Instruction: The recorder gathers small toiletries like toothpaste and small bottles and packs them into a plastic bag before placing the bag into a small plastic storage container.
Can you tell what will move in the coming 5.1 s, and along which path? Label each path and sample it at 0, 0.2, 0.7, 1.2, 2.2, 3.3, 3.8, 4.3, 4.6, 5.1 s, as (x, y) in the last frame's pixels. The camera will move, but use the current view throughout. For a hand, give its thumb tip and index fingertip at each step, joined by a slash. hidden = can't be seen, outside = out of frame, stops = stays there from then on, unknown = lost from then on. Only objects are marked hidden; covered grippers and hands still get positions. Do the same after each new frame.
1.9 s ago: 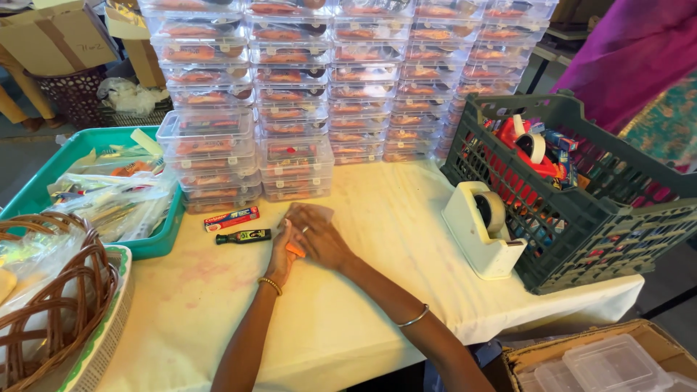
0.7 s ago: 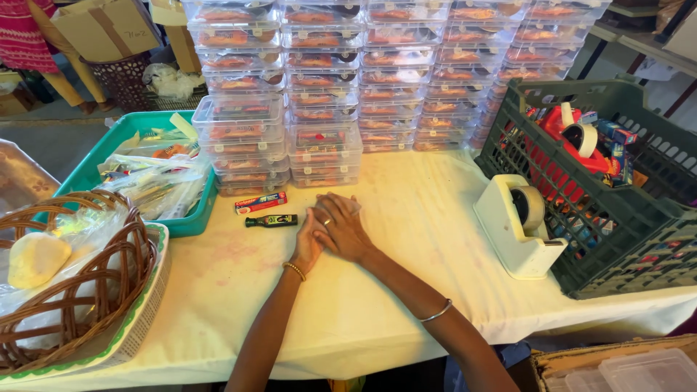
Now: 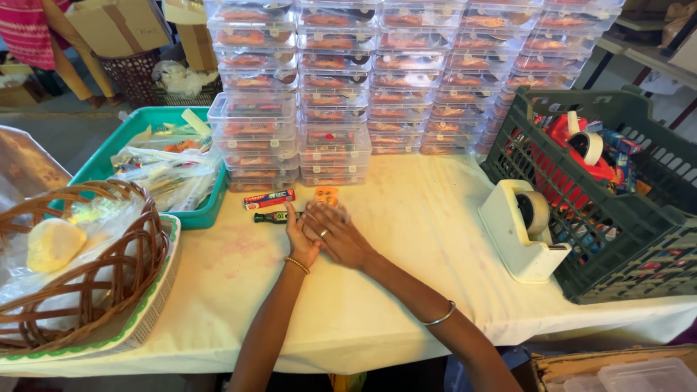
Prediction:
orange sachet: (326, 197) (329, 210) (337, 239) (317, 210) (300, 228) stops
flat brown stone: (332, 217) (334, 217) (339, 217) (385, 187) (455, 196) stops
clear plastic bag: hidden hidden hidden hidden hidden hidden hidden hidden (65, 241) (58, 197)
left hand: (283, 206)/(317, 199) (311, 206)/(329, 199) (348, 219)/(346, 230) (328, 214)/(323, 205) (275, 201)/(263, 185) (89, 251)/(95, 246) (85, 242)/(60, 236) (92, 237)/(44, 232) (92, 224)/(38, 224) (80, 173)/(29, 189)
right hand: (314, 245)/(305, 217) (322, 235)/(318, 210) (341, 222)/(345, 210) (385, 188)/(391, 194) (399, 203)/(417, 182) (396, 207)/(412, 187) (394, 207)/(413, 191) stops

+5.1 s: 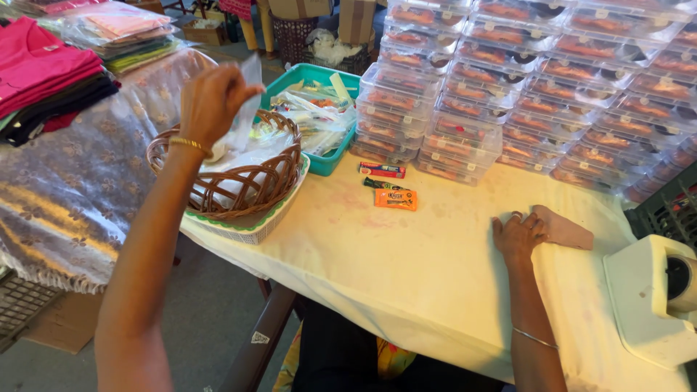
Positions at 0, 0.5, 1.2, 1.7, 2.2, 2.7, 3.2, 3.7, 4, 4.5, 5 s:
clear plastic bag: (244, 109) (372, 73) (454, 191) (442, 236) (437, 241) (438, 237) (440, 227) (441, 230) (442, 231) (439, 220) (452, 211)
left hand: (263, 95)/(230, 97) (372, 106)/(369, 107) (426, 195)/(425, 196) (423, 183)/(433, 188) (435, 201)/(436, 197) (431, 199)/(429, 190) (433, 205)/(427, 190) (429, 198)/(424, 195) (428, 200)/(424, 196) (418, 193)/(413, 191) (420, 197)/(412, 173)
right hand: (493, 219)/(516, 215) (495, 220)/(521, 207) (502, 203)/(495, 198) (478, 221)/(474, 219) (473, 216)/(469, 230) (473, 215)/(469, 227) (475, 209)/(471, 222) (474, 210)/(469, 215) (474, 211)/(471, 216) (458, 224)/(461, 224) (479, 215)/(480, 211)

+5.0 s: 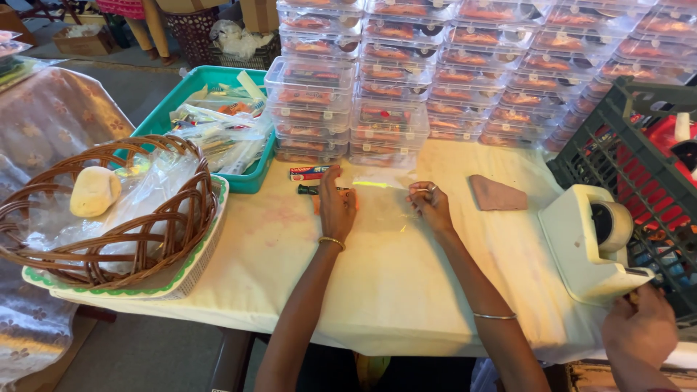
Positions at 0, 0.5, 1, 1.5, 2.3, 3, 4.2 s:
clear plastic bag: (383, 196) (391, 185) (386, 185) (378, 179) (374, 173) (363, 172) (362, 204)
left hand: (348, 189)/(334, 167) (381, 221)/(384, 215) (379, 203)/(374, 203) (369, 191)/(367, 193) (365, 192)/(361, 193) (390, 215)/(386, 215) (353, 189)/(337, 162)
right hand: (410, 193)/(411, 189) (422, 183)/(424, 181) (390, 204)/(387, 199) (390, 204)/(375, 191) (380, 210)/(370, 200) (400, 186)/(386, 177) (474, 298)/(476, 274)

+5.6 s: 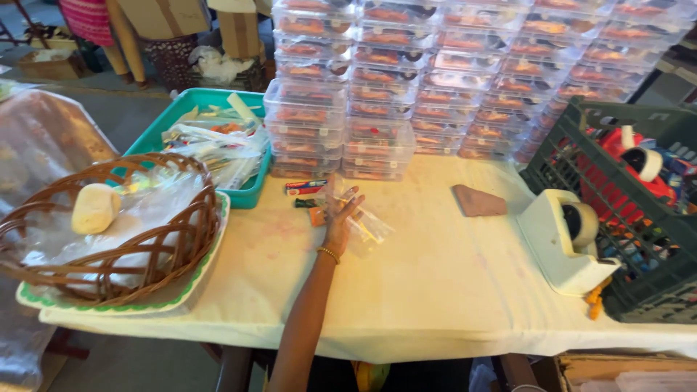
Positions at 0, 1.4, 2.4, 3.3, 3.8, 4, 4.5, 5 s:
clear plastic bag: (357, 217) (288, 199) (302, 193) (331, 198) (325, 193) (326, 193) (347, 191) (367, 196)
small Colgate toothpaste box: (306, 187) (306, 187) (361, 164) (433, 177) (406, 187) (390, 196) (388, 185) (397, 178)
small dark green bottle: (308, 204) (341, 207) (372, 191) stops
left hand: (354, 202)/(332, 179) (255, 200)/(260, 177) (260, 197)/(275, 167) (303, 188)/(307, 170) (283, 194)/(297, 175) (287, 191)/(300, 173) (320, 186)/(328, 171) (351, 197)/(346, 177)
right hand: (494, 307)/(492, 307) (355, 207)/(358, 206) (363, 182)/(370, 169) (433, 191)/(426, 187) (417, 189)/(408, 189) (400, 197)/(394, 197) (393, 204)/(397, 186) (400, 198)/(415, 188)

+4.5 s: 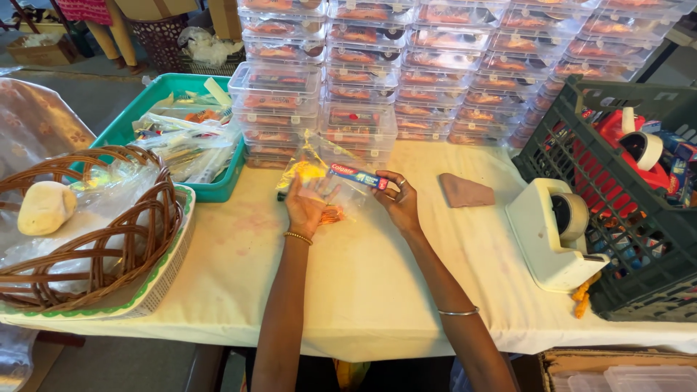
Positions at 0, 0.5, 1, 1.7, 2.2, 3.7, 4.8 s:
clear plastic bag: (325, 180) (347, 184) (353, 185) (358, 210) (353, 208) (319, 168) (328, 192)
small Colgate toothpaste box: (357, 177) (365, 170) (375, 171) (355, 194) (346, 187) (294, 163) (313, 172)
small dark green bottle: (285, 197) (285, 197) (285, 197) (285, 197) (285, 197) (302, 178) (311, 190)
left hand: (295, 175)/(305, 158) (329, 186)/(325, 164) (317, 184)/(322, 162) (345, 197)/(341, 179) (336, 194)/(330, 174) (293, 173)/(288, 165) (309, 182)/(305, 177)
right hand: (373, 193)/(377, 174) (381, 187)/(396, 176) (389, 186)/(396, 169) (375, 201)/(388, 186) (374, 200)/(379, 183) (361, 172)/(370, 160) (365, 168)/(377, 161)

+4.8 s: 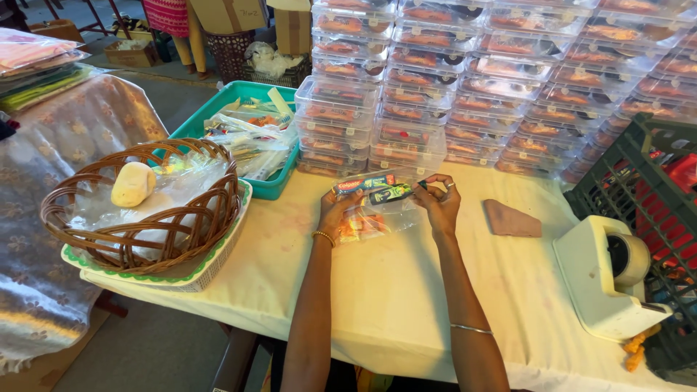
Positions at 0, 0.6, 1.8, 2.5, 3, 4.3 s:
orange sachet: (362, 228) (362, 228) (362, 228) (364, 227) (383, 218) (415, 198)
clear plastic bag: (377, 205) (383, 207) (372, 203) (332, 176) (343, 174) (370, 200)
small Colgate toothpaste box: (365, 184) (374, 188) (367, 184) (321, 170) (327, 173) (362, 186)
small dark green bottle: (393, 194) (391, 201) (365, 197) (317, 183) (331, 184) (360, 201)
left hand: (359, 194)/(356, 188) (366, 197)/(363, 190) (365, 201)/(357, 186) (324, 185)/(325, 177) (336, 189)/(329, 181) (361, 205)/(357, 195)
right hand: (417, 186)/(430, 180) (418, 187)/(430, 192) (404, 189)/(397, 197) (369, 241)/(369, 219) (394, 209)/(395, 208) (429, 186)/(432, 181)

